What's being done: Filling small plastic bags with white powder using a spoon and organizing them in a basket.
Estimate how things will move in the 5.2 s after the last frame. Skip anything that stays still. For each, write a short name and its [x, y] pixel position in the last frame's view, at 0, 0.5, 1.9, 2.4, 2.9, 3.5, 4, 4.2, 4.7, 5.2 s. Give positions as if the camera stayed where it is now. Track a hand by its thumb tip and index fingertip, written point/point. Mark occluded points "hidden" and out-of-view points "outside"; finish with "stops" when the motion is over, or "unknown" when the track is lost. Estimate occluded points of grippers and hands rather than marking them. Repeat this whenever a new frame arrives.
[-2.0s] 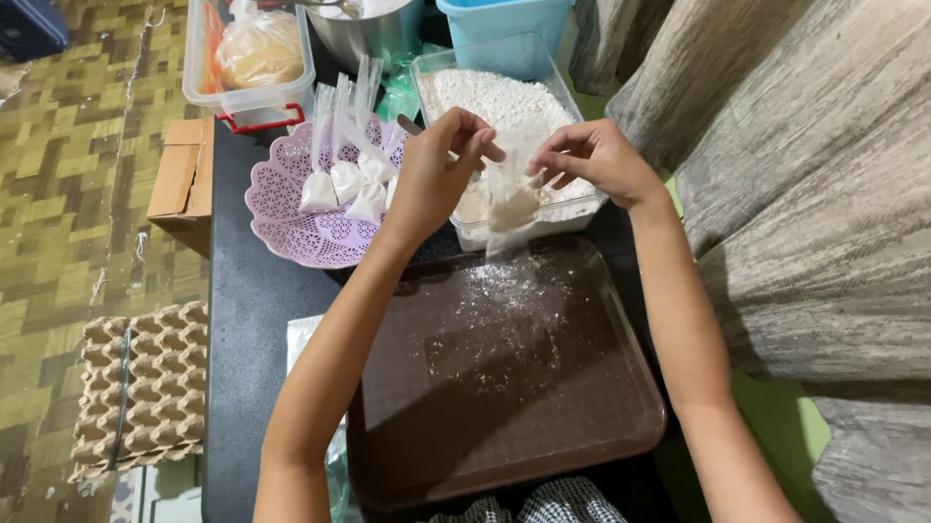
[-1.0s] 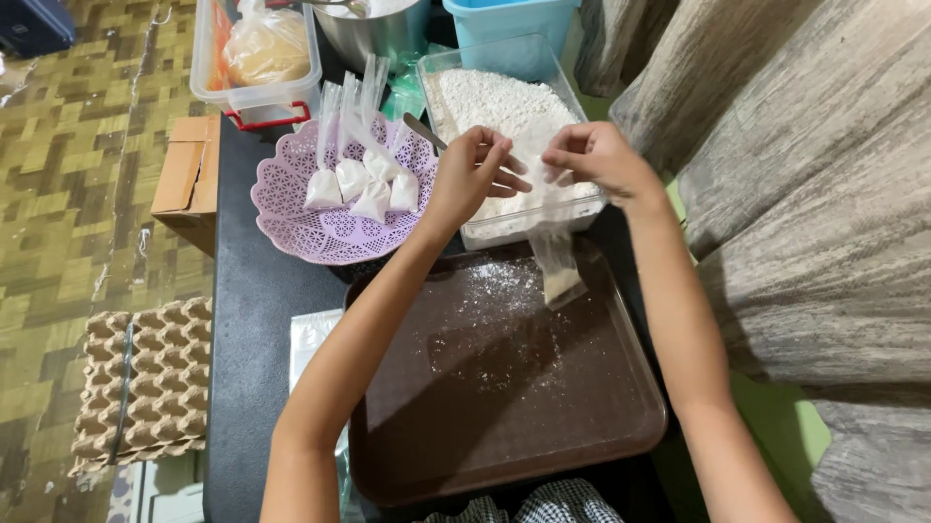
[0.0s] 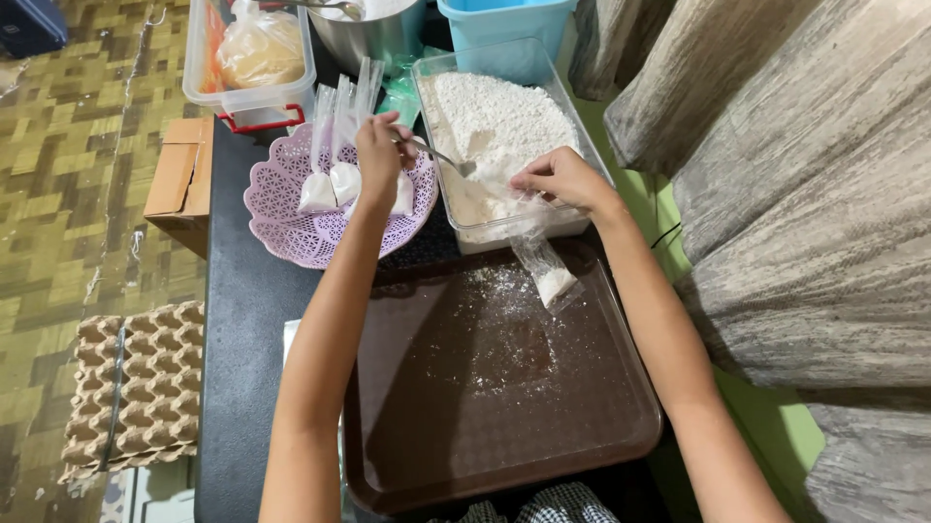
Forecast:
metal spoon with long flat handle: [436, 154] [425, 129] [449, 130] [459, 129] [490, 118] [478, 112] [431, 117] [434, 122] [439, 135] [437, 124]
left hand: [376, 116]/[396, 115] [362, 92]/[379, 91] [392, 78]/[405, 84] [410, 70]/[426, 80] [467, 44]/[482, 63] [444, 35]/[458, 53] [377, 67]/[397, 77] [397, 82]/[416, 91] [367, 99]/[385, 97] [362, 81]/[382, 84]
right hand: [511, 182]/[512, 180] [515, 183]/[515, 192] [517, 183]/[516, 193] [514, 174]/[511, 185] [509, 173]/[526, 196] [508, 175]/[515, 187] stops

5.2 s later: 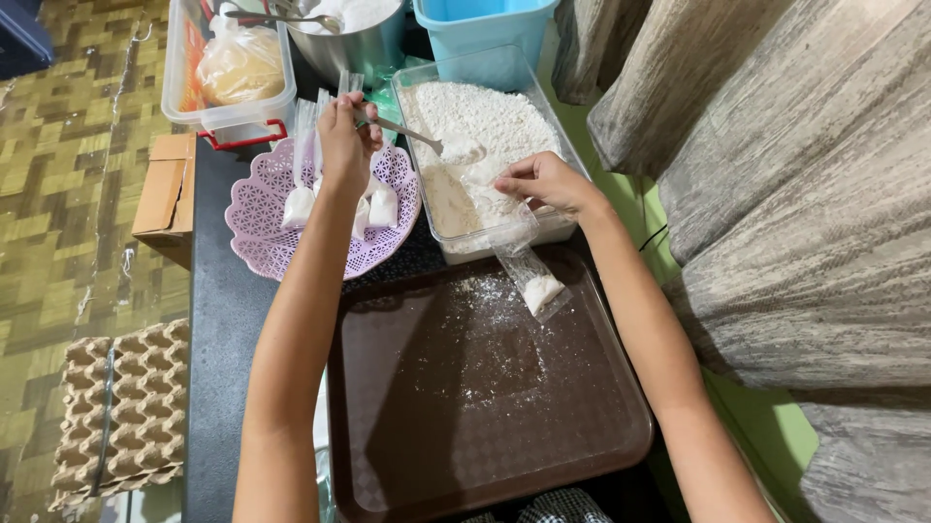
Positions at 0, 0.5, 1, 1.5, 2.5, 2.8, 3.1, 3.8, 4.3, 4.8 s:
metal spoon with long flat handle: [417, 137] [422, 139] [426, 143] [437, 139] [443, 135] [445, 134] [449, 135] [445, 127] [441, 119] [422, 154]
left hand: [341, 96]/[361, 99] [350, 91]/[368, 97] [363, 90]/[379, 97] [381, 78]/[401, 89] [386, 67]/[405, 77] [388, 69]/[407, 80] [397, 63]/[413, 81] [381, 59]/[401, 78] [372, 58]/[394, 72] [325, 120]/[355, 125]

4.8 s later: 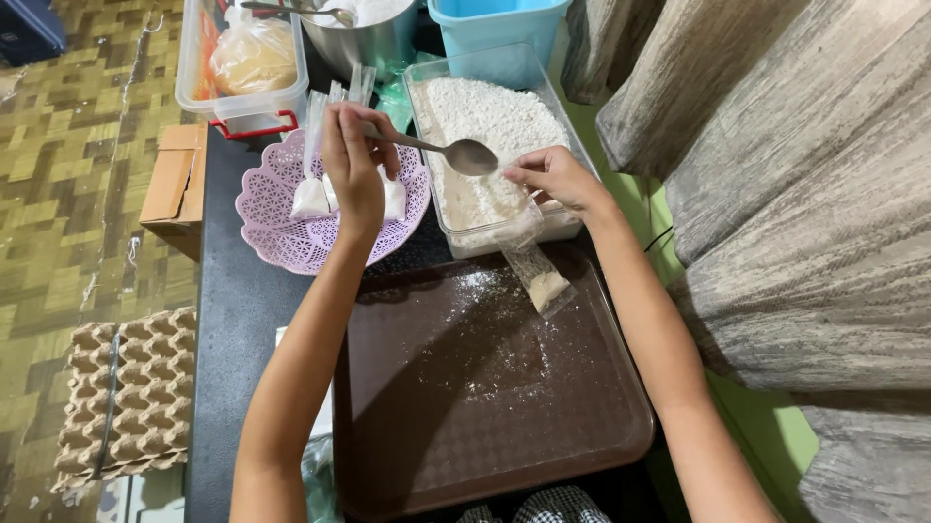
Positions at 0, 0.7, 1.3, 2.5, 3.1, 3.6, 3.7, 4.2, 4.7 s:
small clear plastic bag of powder: [522, 247] [522, 246] [524, 245] [518, 244] [512, 241] [508, 236] [508, 235] [513, 227] [497, 234]
metal spoon with long flat handle: [435, 148] [432, 170] [450, 190] [457, 210] [457, 210] hidden hidden hidden hidden
left hand: [340, 112]/[369, 117] [379, 111]/[399, 121] [430, 129]/[435, 129] [478, 159]/[475, 157] [474, 149]/[476, 150] [480, 144]/[480, 147] [479, 145]/[479, 146] [498, 153]/[496, 145] [513, 186]/[512, 191]
right hand: [502, 172]/[505, 174] [502, 170]/[504, 172] [504, 171]/[507, 172] [502, 164]/[503, 165] [508, 159]/[507, 156] [514, 153]/[515, 152] [516, 153]/[517, 152] [524, 158]/[528, 155] [531, 172]/[533, 170]

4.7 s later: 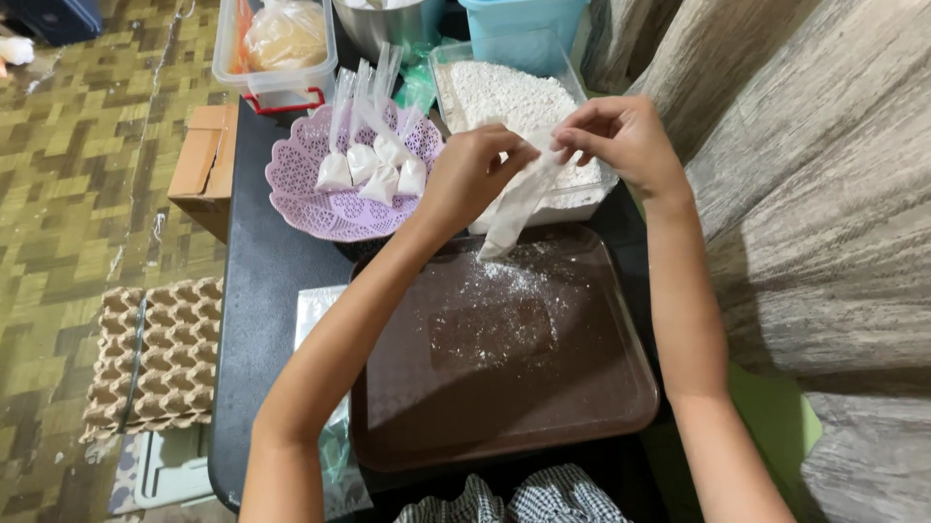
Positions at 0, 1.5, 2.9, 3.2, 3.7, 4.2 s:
small clear plastic bag of powder: [518, 200] [528, 235] [544, 226] stops
metal spoon with long flat handle: hidden hidden [473, 149] [459, 138] [462, 98] [466, 100]
left hand: [535, 155]/[534, 161] [529, 154]/[527, 164] [431, 109]/[452, 116] [395, 105]/[417, 106] [397, 53]/[416, 53] [405, 50]/[422, 53]
right hand: [553, 140]/[555, 139] [535, 186]/[544, 178] [533, 156]/[537, 154] [530, 153]/[534, 149] [532, 149]/[531, 154] [536, 146]/[535, 157]

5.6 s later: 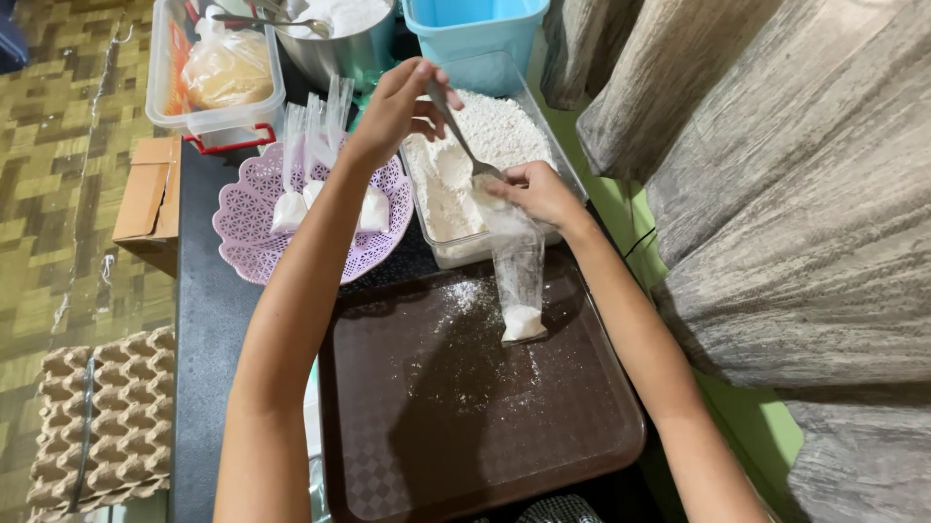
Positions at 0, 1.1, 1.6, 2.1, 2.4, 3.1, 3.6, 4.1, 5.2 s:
small clear plastic bag of powder: [518, 266] [518, 262] [515, 260] [511, 258] [513, 258] [513, 253] stops
metal spoon with long flat handle: [461, 141] [423, 129] [421, 161] [420, 185] [424, 187] hidden hidden hidden [402, 171]
left hand: [431, 66]/[446, 87] [372, 63]/[396, 83] [391, 106]/[406, 130] [396, 123]/[408, 143] [395, 143]/[395, 138] [479, 157]/[476, 162] [480, 155]/[477, 168] [479, 164]/[476, 171] [476, 165]/[474, 170]
right hand: [483, 188]/[492, 201] [483, 180]/[488, 184] [487, 177]/[491, 178] [486, 175]/[492, 171] [487, 173]/[493, 169] [491, 160]/[496, 159] [494, 159]/[501, 154] [495, 159]/[502, 150] [493, 165]/[494, 142]

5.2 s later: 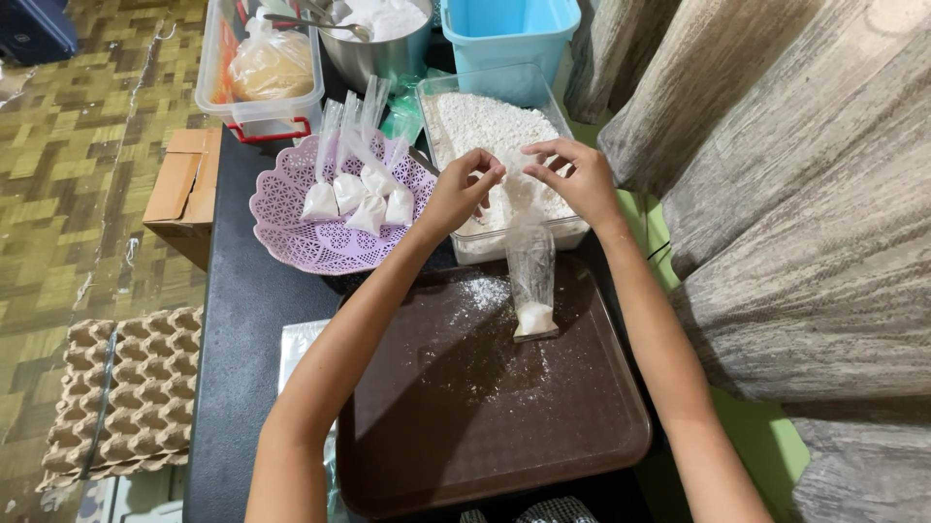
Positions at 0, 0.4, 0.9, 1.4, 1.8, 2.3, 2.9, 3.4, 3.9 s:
small clear plastic bag of powder: [529, 251] [523, 245] [526, 241] [544, 233] [548, 261] [513, 248] [517, 243] [513, 242] [520, 237]
metal spoon with slim neck: [335, 28] [335, 28] [335, 28] [335, 28] [335, 28] [335, 28] [335, 28] [324, 21] [322, 6]
left hand: [504, 169]/[501, 174] [499, 161]/[497, 168] [516, 181]/[511, 179] [535, 203]/[527, 198] [536, 222]/[534, 220] [375, 87]/[390, 74] [256, 61]/[267, 24] [269, 53]/[275, 46] [271, 49]/[279, 47]
right hand: [520, 170]/[524, 149] [532, 160]/[532, 134] [551, 170]/[554, 165] [578, 195]/[590, 191] [594, 193]/[588, 200] [514, 184]/[516, 186] [510, 189]/[505, 192] [507, 191]/[502, 193] [517, 181]/[513, 184]

